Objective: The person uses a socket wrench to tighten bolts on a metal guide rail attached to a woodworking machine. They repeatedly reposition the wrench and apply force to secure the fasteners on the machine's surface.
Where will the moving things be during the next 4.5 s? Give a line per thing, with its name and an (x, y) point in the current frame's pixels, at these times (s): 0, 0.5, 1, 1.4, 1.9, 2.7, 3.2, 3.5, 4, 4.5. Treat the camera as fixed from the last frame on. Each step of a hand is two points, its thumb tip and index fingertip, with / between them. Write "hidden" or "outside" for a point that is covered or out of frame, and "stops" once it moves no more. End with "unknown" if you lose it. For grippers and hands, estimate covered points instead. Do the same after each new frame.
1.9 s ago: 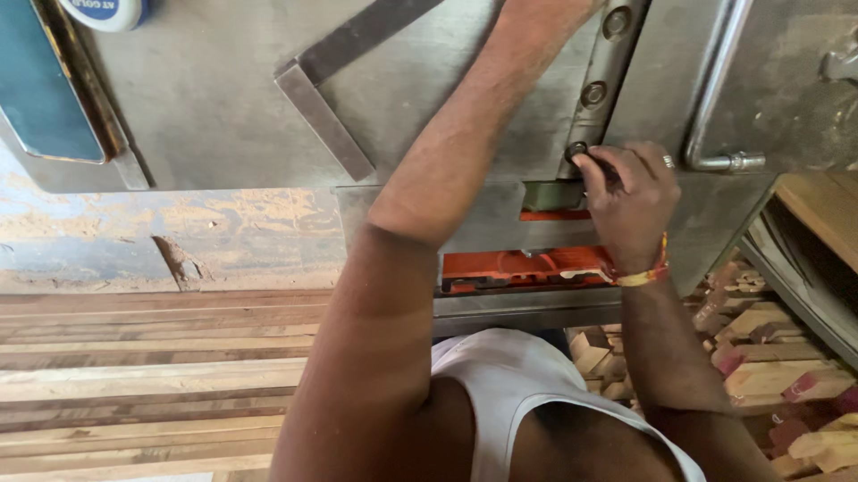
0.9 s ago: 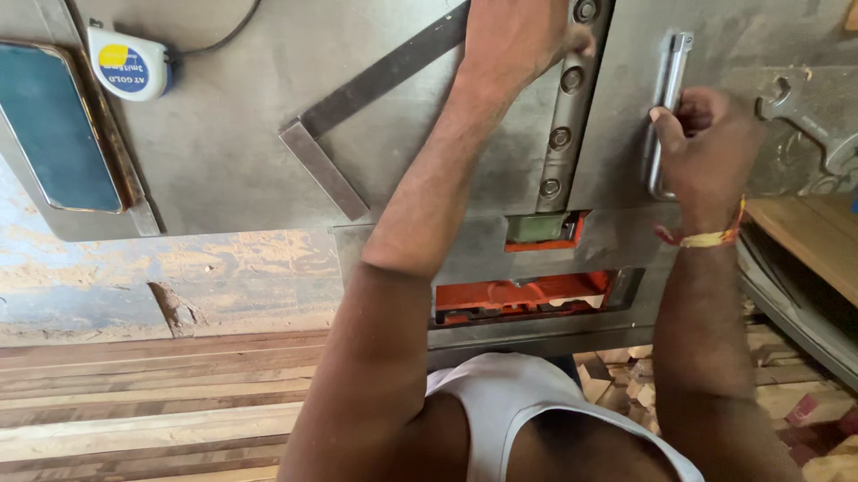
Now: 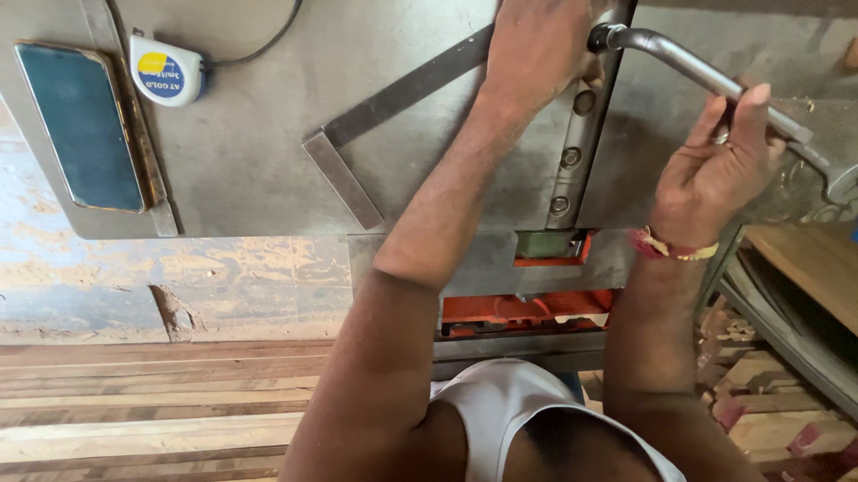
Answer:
L-shaped chrome socket wrench: (706, 75) (704, 65) (712, 48) (738, 40) (790, 25) (816, 13) outside (748, 10) (797, 34) (653, 106)
right hand: (771, 99)/(765, 100) (765, 80)/(769, 86) (759, 61)/(760, 65) (782, 55)/(796, 43) outside outside outside (745, 47)/(786, 13) (780, 77)/(799, 55) (621, 132)/(657, 91)

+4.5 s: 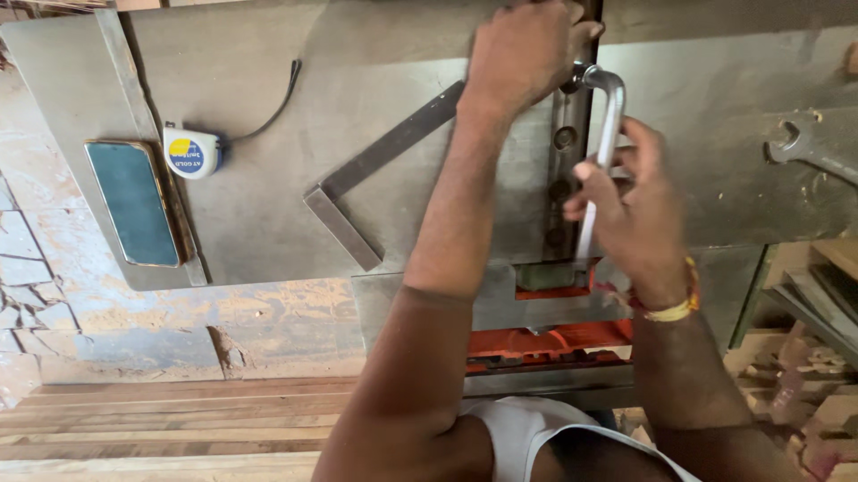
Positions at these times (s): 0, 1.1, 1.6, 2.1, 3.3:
L-shaped chrome socket wrench: (606, 141) (648, 98) (661, 106) (650, 45) (620, 10)
right hand: (583, 165)/(618, 124) (666, 114)/(666, 90) (648, 127)/(672, 84) (647, 65)/(650, 13) (639, 35)/(636, 7)

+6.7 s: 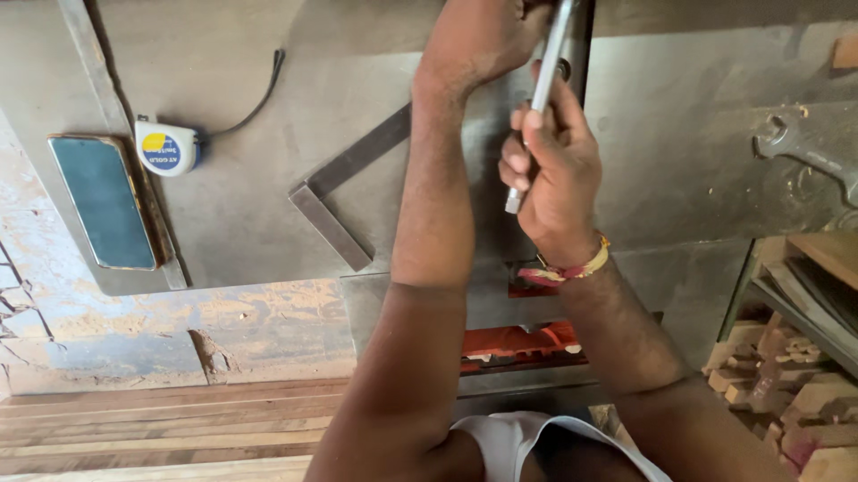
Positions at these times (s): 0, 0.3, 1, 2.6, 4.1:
L-shaped chrome socket wrench: (544, 83) (582, 75) (625, 91) (675, 152) (654, 147)
right hand: (536, 116)/(541, 68) (589, 113)/(590, 57) (609, 59)/(601, 26) (650, 126)/(664, 123) (644, 81)/(662, 69)

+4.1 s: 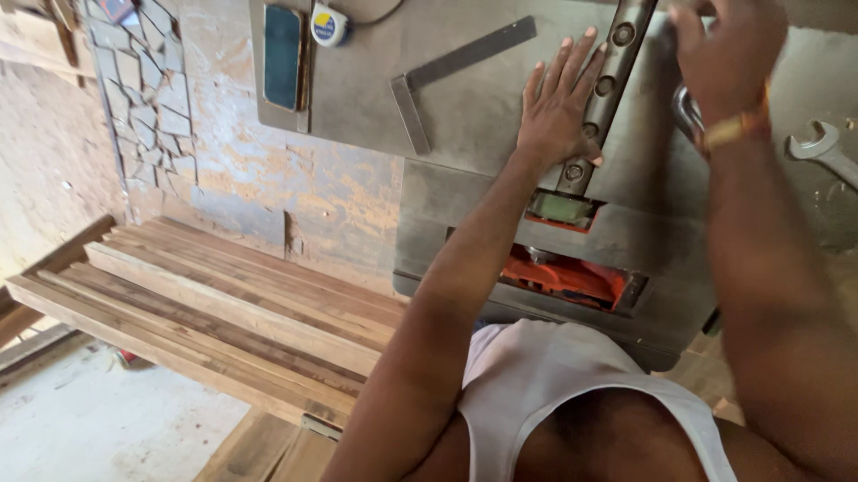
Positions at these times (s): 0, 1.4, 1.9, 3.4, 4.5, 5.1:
L-shaped chrome socket wrench: (685, 118) (571, 33) (710, 9) (646, 53) (736, 80) (736, 80)
left hand: (595, 165)/(604, 46) (583, 125)/(580, 78) (605, 165)/(606, 49) (605, 163)/(604, 50) (599, 163)/(604, 46) (601, 165)/(606, 52)
right hand: (684, 50)/(703, 39) outside (681, 8)/(677, 10) (643, 4)/(637, 11) (636, 41)/(637, 36) (632, 38)/(642, 36)

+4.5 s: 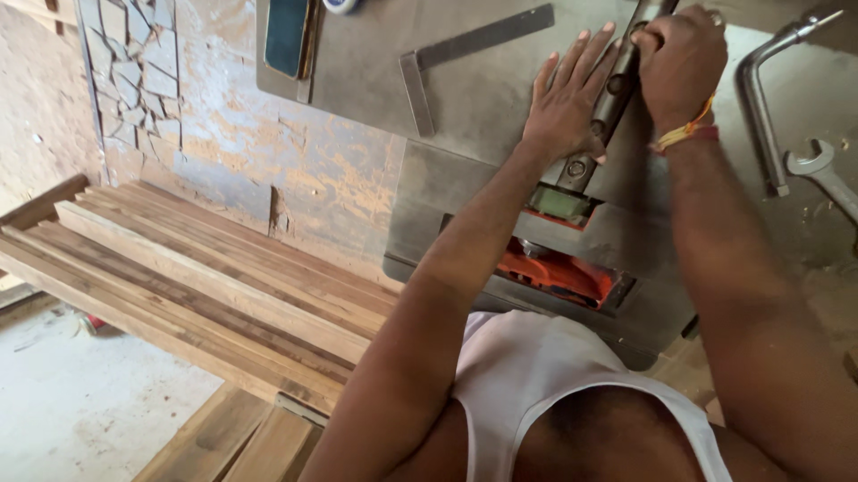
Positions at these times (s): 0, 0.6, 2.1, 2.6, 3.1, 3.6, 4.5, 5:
L-shaped chrome socket wrench: (753, 104) (753, 104) (624, 106) (709, 52) (626, 128) (667, 128) (737, 127) (737, 127)
left hand: (596, 164)/(615, 45) (598, 165)/(615, 52) (593, 143)/(596, 50) (601, 167)/(608, 58) (610, 107)/(631, 57) (614, 165)/(625, 58) (586, 169)/(591, 61) (590, 170)/(595, 60)
right hand: (645, 44)/(647, 39) (642, 41)/(652, 39) (632, 67)/(618, 68) (708, 53)/(703, 53) (646, 71)/(648, 64) (713, 62)/(724, 37) (633, 48)/(636, 48) outside/(694, 5)

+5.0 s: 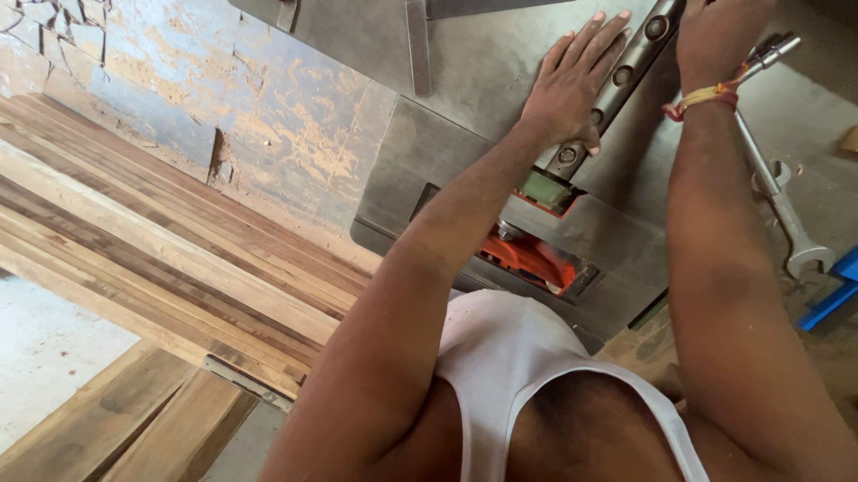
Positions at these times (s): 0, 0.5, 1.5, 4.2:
left hand: (589, 153)/(622, 36) (590, 154)/(625, 36) (584, 153)/(605, 55) (590, 131)/(579, 90)
right hand: outside/(714, 3) (688, 22)/(685, 23) (608, 126)/(606, 124) (584, 174)/(581, 167)

